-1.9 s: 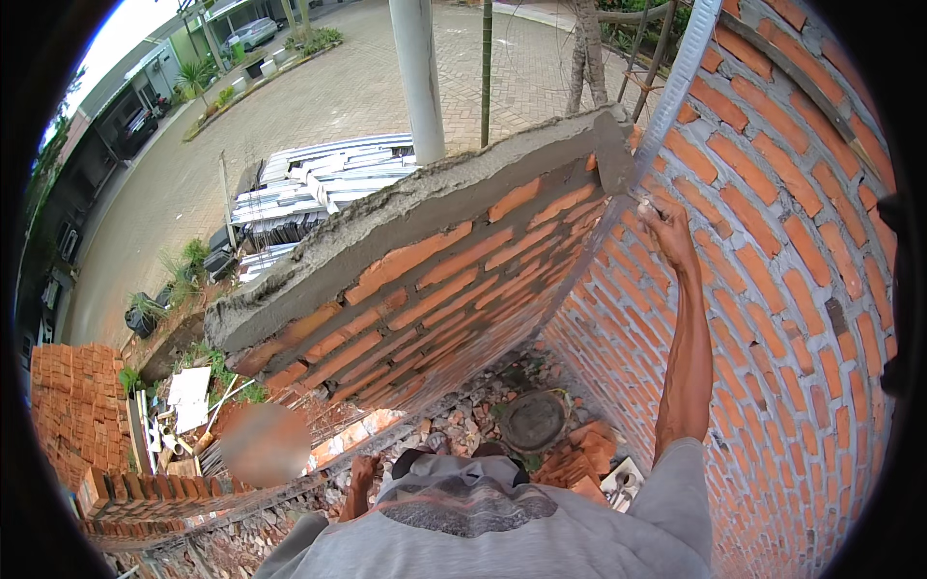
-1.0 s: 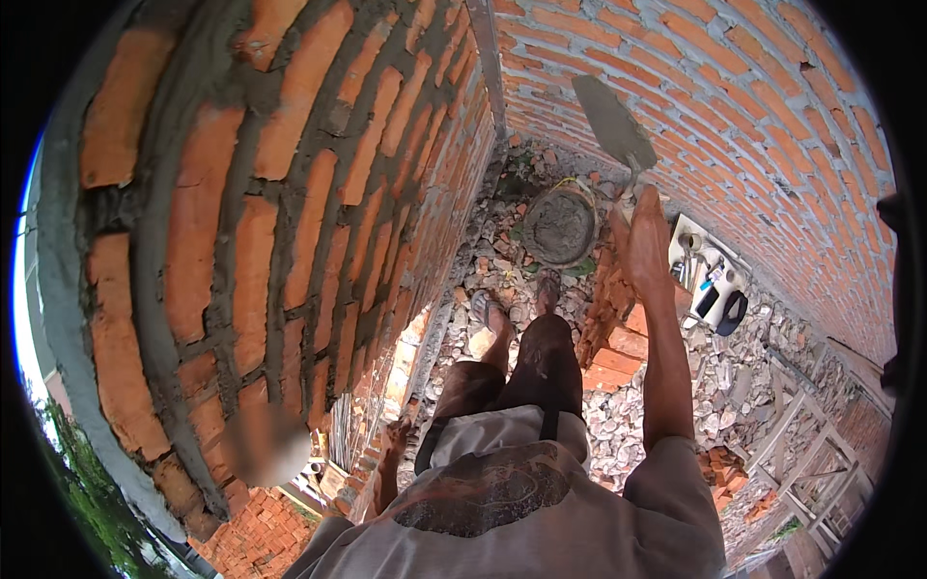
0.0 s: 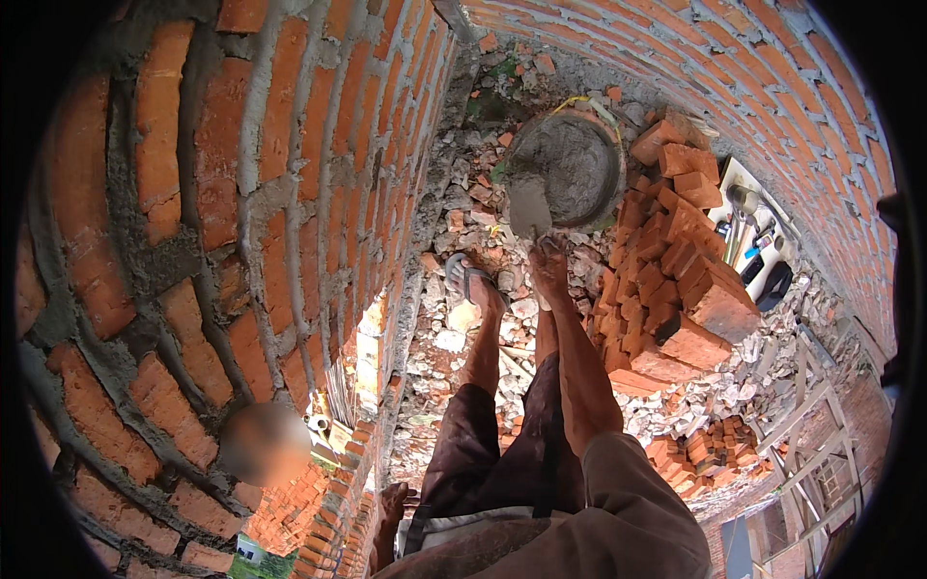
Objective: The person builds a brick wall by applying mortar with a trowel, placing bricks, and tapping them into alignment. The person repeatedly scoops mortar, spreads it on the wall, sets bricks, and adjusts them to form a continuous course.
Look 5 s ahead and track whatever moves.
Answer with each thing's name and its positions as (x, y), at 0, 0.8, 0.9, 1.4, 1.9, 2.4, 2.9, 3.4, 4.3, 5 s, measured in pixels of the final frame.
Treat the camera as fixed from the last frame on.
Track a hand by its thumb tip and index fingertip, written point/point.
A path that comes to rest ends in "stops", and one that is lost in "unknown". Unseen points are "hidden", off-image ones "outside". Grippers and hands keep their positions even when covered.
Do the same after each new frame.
steel trowel with wooden handle: (532, 217) hidden hidden hidden hidden hidden hidden (586, 303) (644, 418) (594, 428)
left hand: (403, 482)/(408, 485) (405, 408)/(405, 400) (395, 392)/(403, 391) (362, 367)/(376, 373) (360, 357)/(372, 364) (363, 355)/(374, 364) unknown

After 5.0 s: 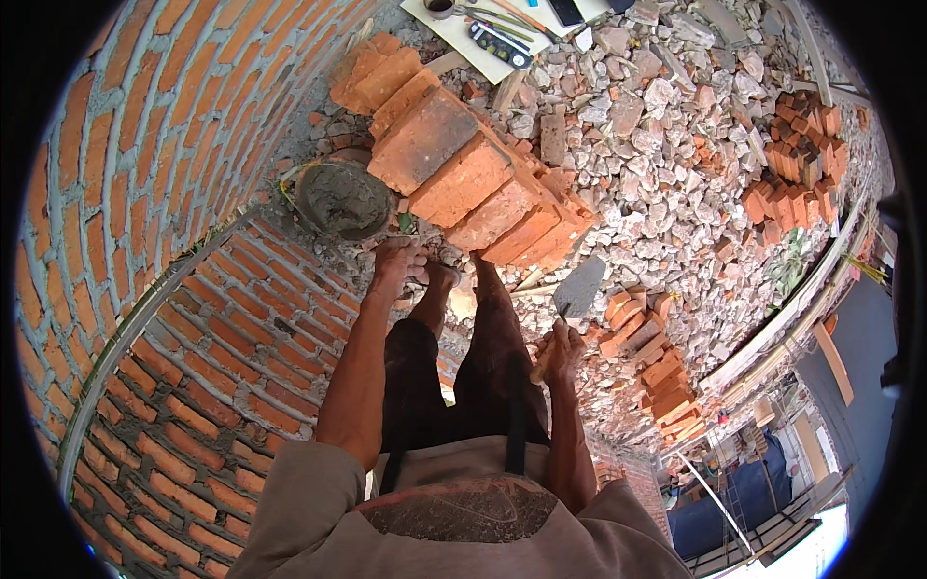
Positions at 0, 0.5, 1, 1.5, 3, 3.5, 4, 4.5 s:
steel trowel with wooden handle: (575, 297) (599, 246) (584, 204) (573, 238) (394, 252) (324, 246) (318, 220) (330, 230)
orange brick, shorter piece: (461, 181) (461, 181) (461, 181) (460, 183) (363, 260) (365, 260) (370, 257) (380, 250)
left hand: (417, 240)/(416, 241) (480, 262)/(476, 251) (438, 218)/(421, 201) (450, 207)/(427, 190) (368, 268)/(373, 273) (372, 269)/(376, 273) (375, 270)/(378, 269) (388, 268)/(391, 269)
right hand: (560, 321)/(552, 335) (581, 260)/(578, 268) (556, 243)/(558, 250) (547, 276)/(551, 283) (428, 285)/(423, 263) (363, 277)/(360, 261) stops

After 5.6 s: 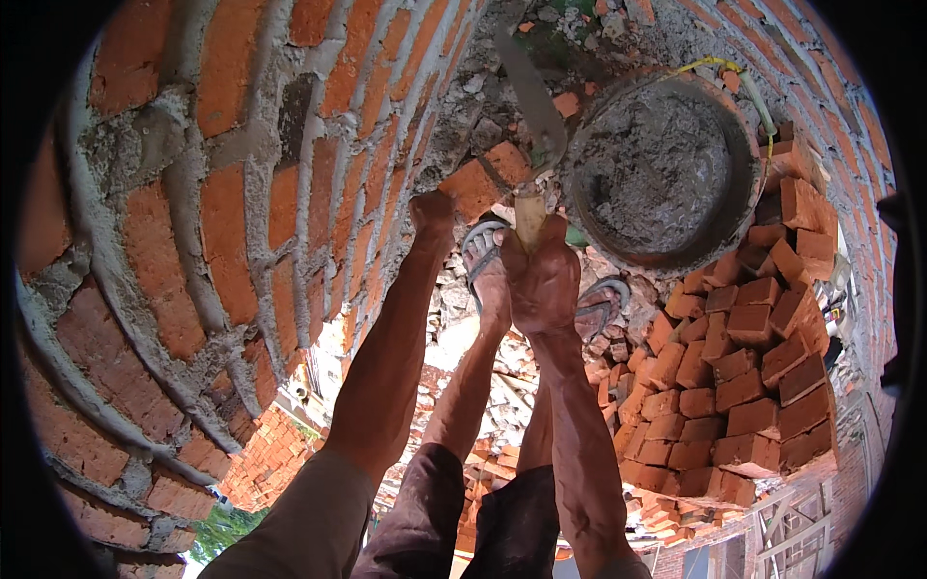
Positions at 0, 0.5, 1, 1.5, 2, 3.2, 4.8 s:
steel trowel with wooden handle: (539, 127) (571, 121) (581, 143) (661, 379) hidden hidden hidden
orange brick, shorter piece: (471, 188) (471, 188) (454, 210) (491, 325) hidden hidden hidden
left hand: (447, 194)/(441, 196) (442, 188)/(450, 201) (443, 212)/(437, 225) (441, 361)/(453, 306) unknown
right hand: (505, 236)/(533, 235) (522, 243)/(551, 245) (515, 259)/(541, 264) (600, 530)/(619, 512) unknown

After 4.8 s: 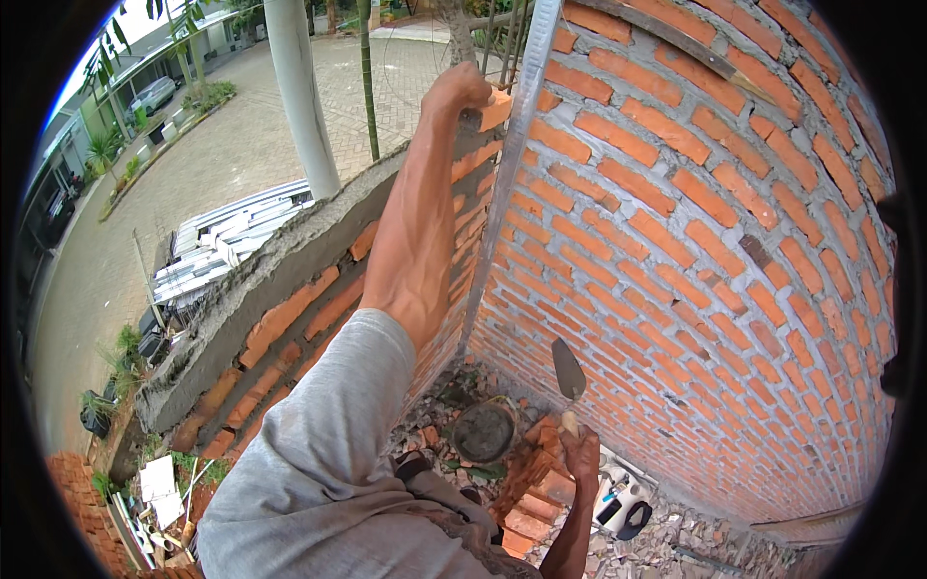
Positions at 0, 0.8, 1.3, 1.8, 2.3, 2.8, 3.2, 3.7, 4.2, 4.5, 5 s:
steel trowel with wooden handle: (569, 384) (517, 165) (492, 233) (506, 469) (496, 530) (521, 498) (527, 478) (521, 487) (520, 450) (566, 277) (490, 117)
dark-stained red brick: (558, 489) (558, 489) (558, 489) (558, 489) (562, 485) (557, 409) (473, 131) (423, 126) (422, 134) (430, 128) (438, 137)
left hand: (480, 96)/(474, 93) (483, 93)/(481, 85) (488, 89)/(479, 84) (542, 389)/(540, 369) (540, 491)/(561, 474) (531, 430)/(540, 380) (452, 179)/(423, 124) (423, 131)/(399, 117) (421, 133)/(401, 126) (410, 135)/(397, 139) (418, 136)/(407, 136)
right hand: (564, 431)/(569, 430) (492, 222)/(490, 217) (478, 318)/(475, 308) (480, 495)/(489, 500) (467, 544)/(464, 551) (499, 525)/(501, 534) (515, 507)/(516, 513) (509, 516)/(512, 524) (515, 483)/(518, 487) (551, 365)/(561, 351) (539, 186)/(569, 160)

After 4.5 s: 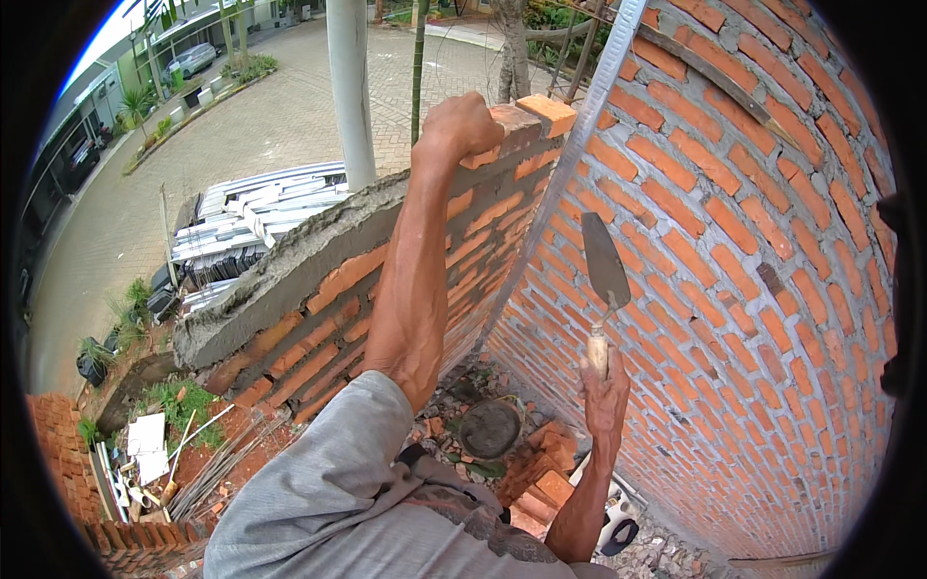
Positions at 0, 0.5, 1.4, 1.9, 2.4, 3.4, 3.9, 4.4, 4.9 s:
steel trowel with wooden handle: (605, 282) (564, 130) (579, 105) (553, 123) (610, 416) (454, 576) (522, 536) (527, 483) hidden
dark-stained red brick: (505, 130) (513, 139) (519, 135) (525, 146) (490, 133) stops
bright orange full brick: (555, 488) (555, 488) (555, 488) (555, 488) (554, 488) (552, 489) (568, 476) (428, 186) (352, 160)
left hand: (486, 133)/(471, 135) (495, 135)/(483, 134) (504, 138)/(489, 136) (502, 136)/(489, 133) (549, 337)/(546, 312) (530, 485)/(553, 473) (553, 473)/(551, 467) (427, 224)/(385, 151) (342, 140)/(334, 163)
right hand: (584, 360)/(593, 351) (601, 196)/(625, 178) (595, 187)/(609, 186) (593, 190)/(615, 182) (577, 447)/(587, 446) (431, 577)/outside (499, 544)/(498, 549) (520, 501)/(525, 503) (514, 498)/(517, 500)

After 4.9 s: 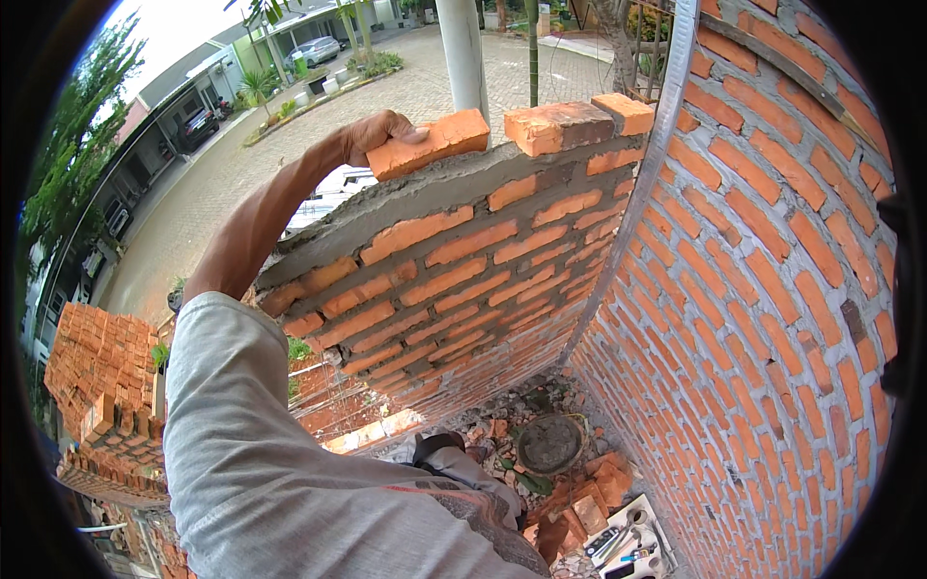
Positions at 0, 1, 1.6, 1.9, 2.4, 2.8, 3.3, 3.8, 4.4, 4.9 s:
steel trowel with wooden handle: hidden hidden (605, 274) (564, 252) (669, 89) (557, 48) (643, 185) (563, 216) (473, 261) (486, 334)
bright orange full brick: (429, 143) (456, 157) (439, 158) (436, 155) (433, 154) (430, 158) (438, 155) (442, 155) (447, 159) (450, 160)
left hand: (422, 126)/(418, 146) (469, 184)/(427, 164) (443, 170)/(414, 160) (434, 175)/(414, 162) (427, 187)/(404, 154) (427, 193)/(409, 158) (424, 191)/(407, 161) (423, 186)/(406, 165) (427, 181)/(407, 165) (405, 166)/(377, 123)
right hand: (542, 516)/(544, 519) (546, 511)/(551, 515) (548, 337)/(566, 327) (517, 313)/(527, 310) (577, 86)/(568, 55) (497, 93)/(484, 77) (619, 197)/(608, 207) (517, 246)/(513, 259) (418, 304)/(418, 310) (454, 390)/(457, 395)

